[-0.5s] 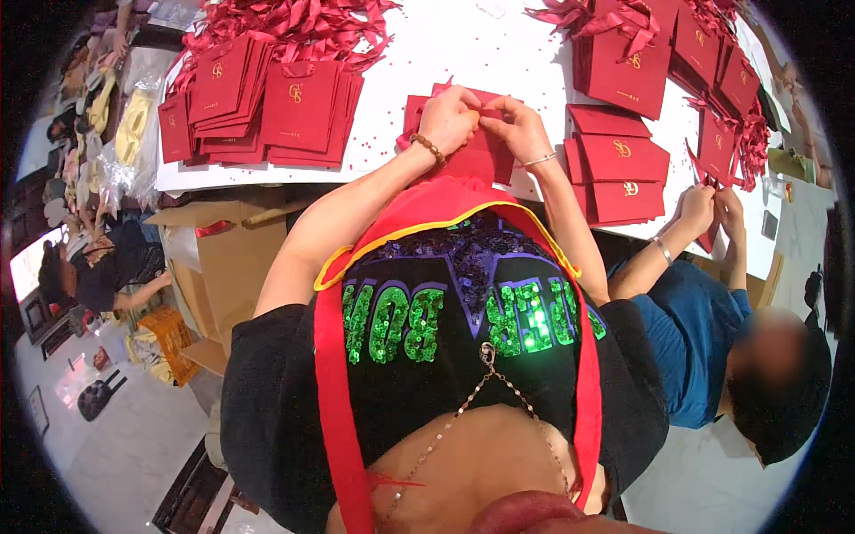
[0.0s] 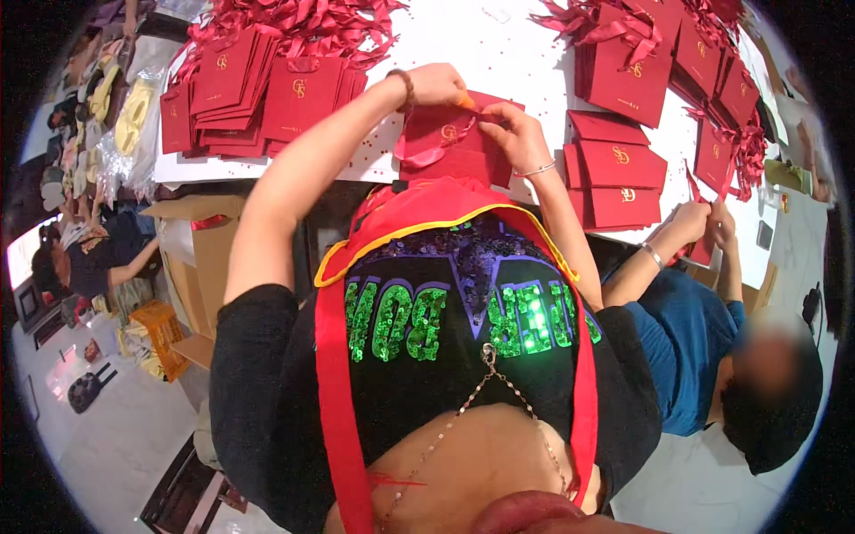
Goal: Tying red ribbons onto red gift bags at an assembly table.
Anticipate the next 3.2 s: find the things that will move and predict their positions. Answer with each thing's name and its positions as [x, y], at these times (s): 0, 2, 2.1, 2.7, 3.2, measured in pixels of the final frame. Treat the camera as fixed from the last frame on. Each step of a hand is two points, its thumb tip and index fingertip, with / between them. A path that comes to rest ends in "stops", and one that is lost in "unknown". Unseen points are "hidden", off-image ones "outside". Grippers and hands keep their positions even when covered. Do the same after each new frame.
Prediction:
red gift bag with gold logo: [457, 135] [459, 112] [465, 111] [468, 130] [473, 148]
red satin ribbon: [444, 144] [512, 73] [507, 80] [476, 79] [480, 81]
left hand: [469, 102]/[460, 104] [491, 87]/[505, 85] [489, 88]/[501, 86] [448, 96]/[438, 86] [393, 5]/outside
right hand: [483, 126]/[484, 113] [508, 112]/[512, 95] [507, 111]/[510, 93] [517, 99]/[515, 85] [499, 123]/[510, 116]

